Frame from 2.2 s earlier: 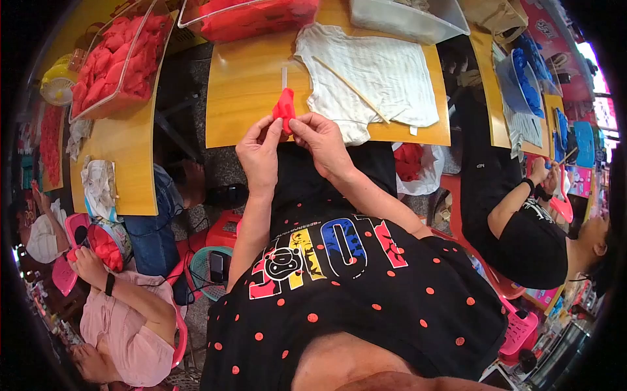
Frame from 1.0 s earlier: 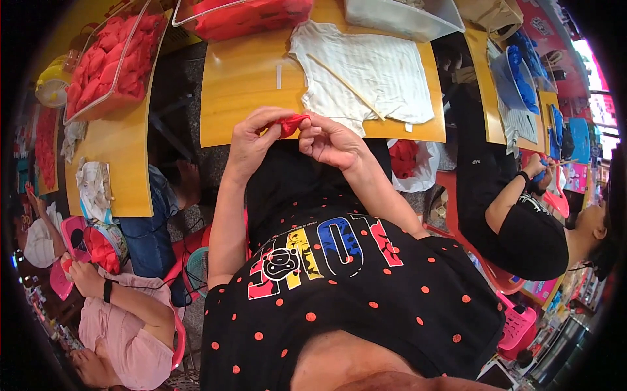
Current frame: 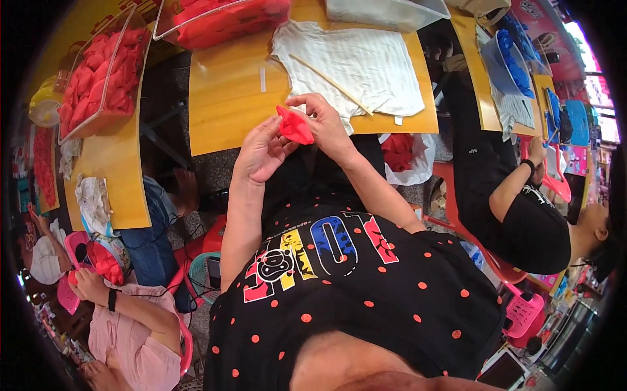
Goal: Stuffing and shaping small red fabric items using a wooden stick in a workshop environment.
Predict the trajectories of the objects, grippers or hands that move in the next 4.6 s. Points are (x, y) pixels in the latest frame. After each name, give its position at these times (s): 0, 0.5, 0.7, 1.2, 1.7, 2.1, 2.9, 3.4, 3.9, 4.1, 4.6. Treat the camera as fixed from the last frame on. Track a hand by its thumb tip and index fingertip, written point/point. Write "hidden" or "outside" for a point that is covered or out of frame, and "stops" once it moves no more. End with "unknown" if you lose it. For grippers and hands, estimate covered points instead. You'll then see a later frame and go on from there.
small red fabric pouch: (295, 127) (285, 123) (279, 129) (259, 127) (246, 124) (260, 122) (261, 123) (256, 126) (251, 131) stops
wooden stick: (331, 84) (331, 84) (331, 84) (327, 81) (300, 104) (304, 126) (294, 136) (292, 133) (287, 141) (288, 139) (281, 144)
left hand: (277, 117)/(286, 113) (272, 114)/(277, 111) (267, 118)/(268, 116) (242, 115)/(243, 112) (225, 114)/(234, 106) (248, 112)/(246, 104) (260, 117)/(260, 110) (239, 114)/(249, 113) (233, 119)/(236, 115) (234, 120)/(241, 119) (228, 120)/(240, 117)
right hand: (295, 111)/(293, 106) (297, 128)/(295, 119) (293, 140)/(293, 132) (319, 93)/(323, 82) (326, 112)/(324, 106) (317, 132)/(316, 127) (301, 139)/(295, 137) (300, 137)/(295, 133) (294, 144)/(288, 146) (296, 142)/(294, 140) (283, 144)/(278, 149)

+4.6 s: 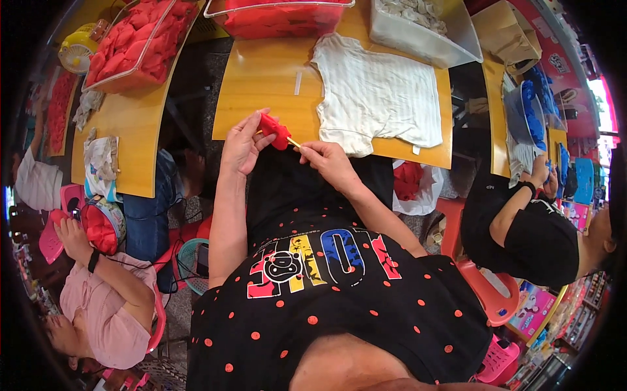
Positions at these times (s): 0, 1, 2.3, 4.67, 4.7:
small red fabric pouch: (275, 132) (272, 118) (282, 124) (293, 129) (292, 129)
wooden stick: (301, 148) (301, 146) (310, 146) (324, 144) (324, 144)
left hand: (257, 112)/(268, 112) (251, 108)/(265, 107) (280, 115)/(281, 110) (303, 121)/(301, 124) (303, 122)/(301, 125)
right hand: (303, 148)/(297, 152) (309, 149)/(302, 158) (312, 150)/(307, 153) (331, 146)/(326, 150) (330, 146)/(325, 150)

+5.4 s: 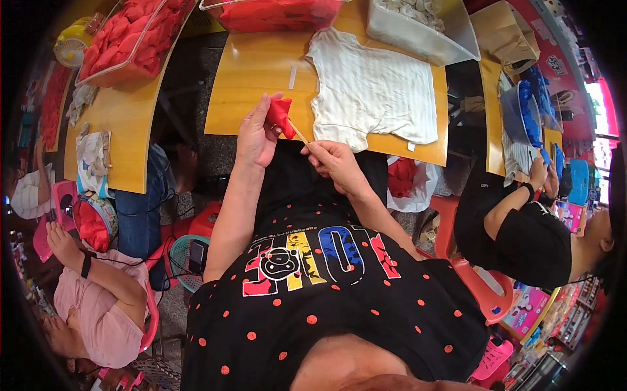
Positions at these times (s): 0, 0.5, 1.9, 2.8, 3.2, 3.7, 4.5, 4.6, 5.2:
small red fabric pouch: (279, 115) (279, 114) (291, 104) (279, 122) (286, 120) (285, 119) (281, 126) (281, 128) (266, 124)
wooden stick: (307, 145) (306, 144) (314, 138) (316, 141) (313, 142) (311, 144) (305, 149) (305, 148) (331, 128)
left hand: (263, 97)/(279, 95) (271, 98)/(281, 94) (279, 106)/(281, 100) (275, 111)/(278, 100) (277, 107)/(283, 97) (270, 102)/(278, 97) (265, 106)/(276, 104) (266, 108)/(276, 107) (240, 108)/(253, 106)
right hand: (311, 144)/(304, 156) (313, 147)/(304, 155) (319, 141)/(311, 145) (322, 143)/(314, 151) (318, 143)/(309, 152) (317, 144)/(308, 152) (311, 146)/(302, 156) (311, 147)/(302, 158) (336, 134)/(326, 140)

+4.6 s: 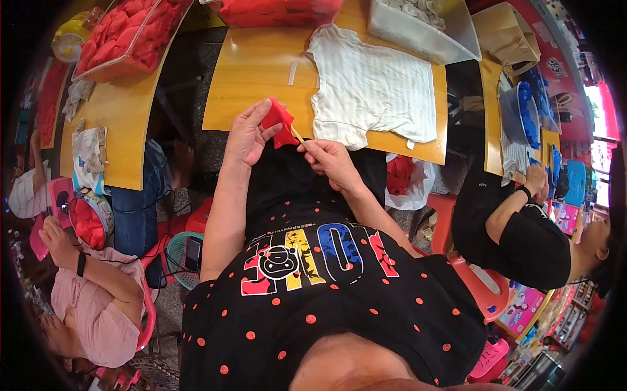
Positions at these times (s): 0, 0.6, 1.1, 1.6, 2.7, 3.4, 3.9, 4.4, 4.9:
small red fabric pouch: (279, 122) (264, 118) (284, 122) (282, 118) (278, 123) (268, 112) (268, 114) (277, 142) (279, 143)
wooden stick: (303, 143) (329, 122) (303, 113) (311, 113) (316, 90) (313, 137) (318, 138) (315, 158) (312, 157)
left hand: (264, 102)/(274, 101) (238, 102)/(250, 99) (261, 104)/(269, 100) (267, 115)/(270, 111) (259, 114)/(270, 109) (249, 107)/(259, 104) (249, 110)/(259, 104) (270, 134)/(278, 131) (277, 137)/(284, 140)
right hand: (309, 141)/(300, 152) (335, 128)/(325, 134) (296, 132)/(302, 127) (298, 130)/(304, 131) (323, 110)/(316, 99) (329, 150)/(324, 139) (334, 153)/(328, 140) (319, 170)/(313, 157) (317, 167)/(310, 156)

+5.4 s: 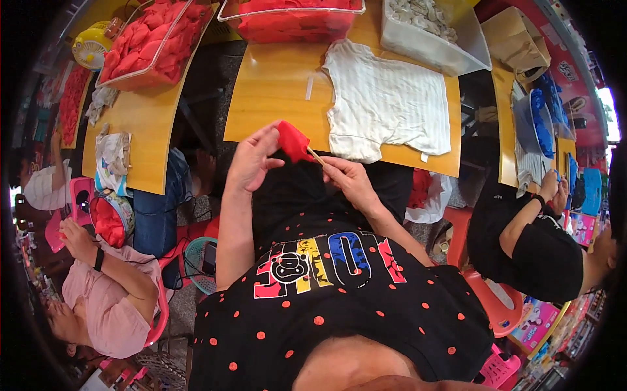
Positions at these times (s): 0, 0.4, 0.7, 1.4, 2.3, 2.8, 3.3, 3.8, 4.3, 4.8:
small red fabric pouch: (293, 142) (288, 132) (290, 128) (291, 126) (256, 150) (260, 107) (261, 110) (261, 108) stops
wooden stick: (321, 161) (318, 158) (317, 155) (313, 152) (393, 113) stops
bunch of beige stuffing scraps: hidden hidden hidden hidden (405, 11) (405, 11) (394, 17) outside (418, 75) (408, 87)
left hand: (275, 132)/(284, 128) (271, 121)/(277, 116) (272, 117)/(279, 112) (271, 113)/(277, 110) (256, 142)/(258, 138) (253, 103)/(259, 98) (259, 104)/(262, 101) (259, 103)/(261, 99) stops
right hand: (326, 167)/(317, 160) (321, 159)/(313, 153) (323, 154)/(312, 151) (320, 151)/(308, 151) (401, 104)/(404, 92) (397, 15)/(406, 3) (392, 28)/(384, 13) outside (431, 81)/(418, 69) (414, 82)/(411, 73)

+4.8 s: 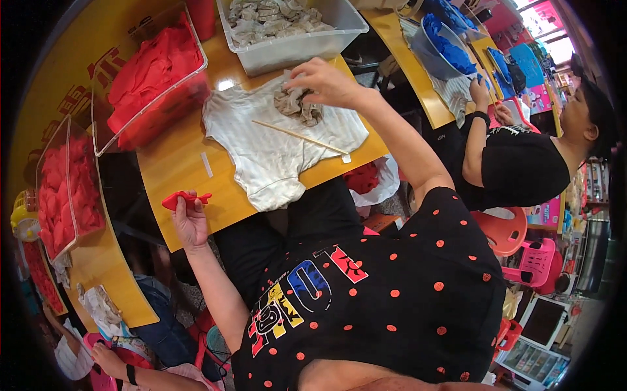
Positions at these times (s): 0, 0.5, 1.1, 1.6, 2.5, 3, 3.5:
bunch of beige stuffing scraps: (298, 103) (302, 108) (303, 106) (304, 92) stops
right hand: (302, 91)/(294, 85) (298, 81)/(299, 84) (291, 115)/(283, 109) (258, 106)/(256, 103) (256, 104)/(264, 92) (249, 111)/(261, 98) (249, 121)/(250, 103)

